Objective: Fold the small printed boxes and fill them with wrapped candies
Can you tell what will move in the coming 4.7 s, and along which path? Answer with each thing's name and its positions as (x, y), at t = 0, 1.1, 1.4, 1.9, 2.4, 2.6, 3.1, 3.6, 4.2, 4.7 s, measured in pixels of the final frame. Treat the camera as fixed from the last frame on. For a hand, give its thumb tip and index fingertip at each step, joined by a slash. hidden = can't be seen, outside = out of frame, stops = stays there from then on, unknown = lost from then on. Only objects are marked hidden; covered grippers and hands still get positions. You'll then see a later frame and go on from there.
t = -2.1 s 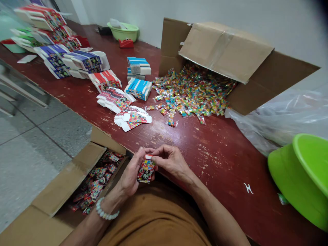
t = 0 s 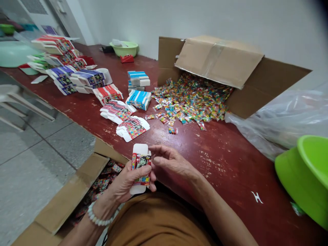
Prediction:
small red printed box: (140, 169) (151, 172) (149, 174) (150, 169) (155, 184) (145, 190) (142, 173) (145, 172) (146, 176) (145, 176)
colorful wrapped candy: (173, 131) (173, 131) (173, 131) (173, 131) (172, 131) (171, 132) (153, 161) hidden hidden hidden
left hand: (154, 168)/(153, 169) (154, 159)/(147, 155) (150, 154)/(157, 166) (148, 153)/(159, 171) (158, 172)/(159, 169) (145, 187)/(143, 185) (146, 182)/(149, 172) (146, 158)/(154, 163) (146, 151)/(159, 156) (148, 153)/(159, 154)
right hand: (153, 160)/(147, 153) (154, 159)/(155, 153) (154, 158)/(154, 161) (155, 154)/(155, 156) (170, 131)/(170, 130) (172, 133)/(175, 131) (157, 156)/(156, 157) (158, 154)/(161, 150) (152, 163)/(151, 167) (150, 169)/(149, 171)

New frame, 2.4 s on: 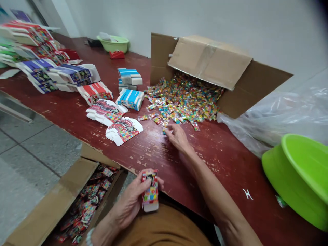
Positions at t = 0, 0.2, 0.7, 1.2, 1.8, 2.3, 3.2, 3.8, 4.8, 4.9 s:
small red printed box: (150, 191) (139, 198) (135, 179) (139, 179) (140, 183) (138, 183) hidden hidden hidden hidden
small red printed box: (126, 130) (126, 130) (126, 130) (126, 130) (126, 130) (126, 130) (126, 131) (148, 178) (152, 170) (152, 170)
colorful wrapped candy: (166, 132) (165, 133) (147, 166) hidden hidden hidden hidden hidden hidden hidden
left hand: (153, 179)/(154, 174) (139, 196)/(137, 193) (140, 190)/(143, 178) (139, 164)/(148, 169) (139, 157)/(153, 160) (141, 158)/(153, 158) (127, 140)/(121, 135) (148, 180)/(157, 170) (164, 170)/(161, 167) (164, 173)/(161, 166)
right hand: (164, 133)/(164, 132) (166, 134)/(169, 133) (152, 161)/(151, 161) (152, 159)/(156, 155) (146, 170)/(145, 174) (144, 176)/(144, 178) (135, 134)/(140, 125) (147, 151)/(148, 152) (156, 162)/(153, 152) (156, 162)/(156, 150)

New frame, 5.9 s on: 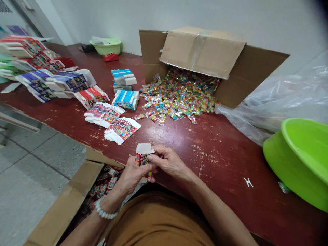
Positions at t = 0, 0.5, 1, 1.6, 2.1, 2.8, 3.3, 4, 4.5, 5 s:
small red printed box: (145, 163) (153, 159) (151, 167) (149, 166) (149, 166) (146, 164) (144, 183) (135, 191) (144, 168) (139, 173)
handful of wrapped candies: hidden hidden hidden hidden hidden (158, 117) (158, 115) (161, 133) (163, 131) (163, 131)
colorful wrapped candy: hidden hidden hidden hidden hidden hidden hidden (166, 130) (153, 157) hidden
left hand: (159, 164)/(153, 167) (152, 159)/(140, 145) (151, 155)/(148, 157) (146, 146)/(157, 160) (148, 150)/(158, 150) (148, 149)/(156, 147) (144, 167)/(151, 164) (130, 209)/(136, 196) (155, 177)/(155, 165) (146, 156)/(153, 163)
right hand: (148, 158)/(145, 157) (155, 151)/(158, 140) (155, 155)/(155, 147) (152, 150)/(151, 151) (153, 153)/(154, 157) (151, 152)/(147, 156) (153, 120)/(155, 110) (165, 128)/(161, 128) (150, 154)/(152, 153) (153, 151)/(154, 145)

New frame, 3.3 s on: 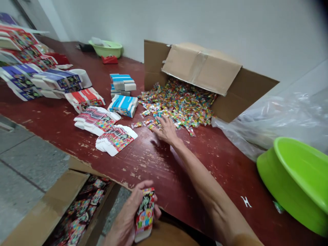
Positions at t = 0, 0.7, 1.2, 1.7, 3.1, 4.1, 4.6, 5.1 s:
small red printed box: (145, 213) (131, 220) (146, 188) (142, 193) (123, 199) hidden hidden hidden
small red printed box: (119, 138) (119, 138) (119, 138) (119, 138) (119, 138) (129, 172) (150, 216) (144, 204)
handful of wrapped candies: (158, 125) (160, 145) (164, 143) stops
colorful wrapped candy: hidden (165, 142) (153, 175) hidden hidden hidden hidden hidden
left hand: (143, 187)/(149, 182) (123, 243)/(130, 222) (156, 202)/(154, 184) (147, 176)/(152, 183) (128, 175)/(133, 173) (125, 171)/(128, 162) (165, 221)/(163, 223) (156, 202)/(158, 198)
right hand: (152, 130)/(154, 120) (165, 140)/(160, 139) (150, 172)/(152, 170) (154, 169)/(154, 161) (132, 184)/(131, 181) (136, 151)/(136, 152) (157, 184)/(156, 182) (153, 186)/(154, 166)

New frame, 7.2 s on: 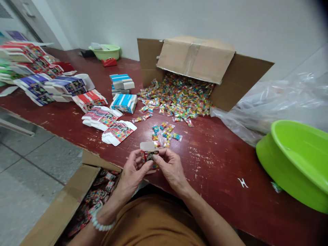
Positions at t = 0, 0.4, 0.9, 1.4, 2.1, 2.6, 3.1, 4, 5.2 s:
small red printed box: (149, 157) (150, 162) (148, 172) (148, 172) (149, 171) (150, 180) (124, 211) (136, 176) (131, 180)
left hand: (154, 161)/(147, 153) (150, 161)/(145, 152) (149, 157)/(148, 158) (148, 155)/(149, 152) (147, 154)/(160, 161) (154, 169)/(155, 161) (125, 211)/(128, 204) (137, 160)/(147, 165) (133, 157)/(144, 157)
right hand: (153, 158)/(154, 156) (154, 157)/(154, 151) (153, 156)/(154, 158) (153, 157)/(154, 159) (152, 155)/(153, 159) (166, 143)/(164, 143) (180, 137)/(181, 139) (147, 159)/(146, 154) (134, 171)/(135, 173)

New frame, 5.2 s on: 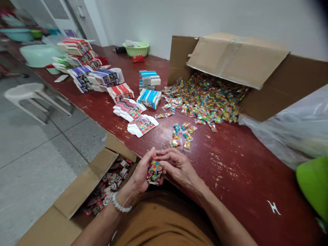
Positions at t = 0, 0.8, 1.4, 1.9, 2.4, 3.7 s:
small red printed box: (144, 124) (143, 124) (153, 154) (157, 157) (162, 154) (156, 161)
left hand: (158, 149)/(166, 152) (143, 133)/(138, 124) (157, 154)/(165, 158) (170, 158)/(167, 162) (163, 155)/(152, 140) (155, 145)/(166, 147)
right hand: (159, 163)/(159, 165) (148, 128)/(156, 123) (162, 135)/(164, 136) (164, 147)/(162, 141) unknown

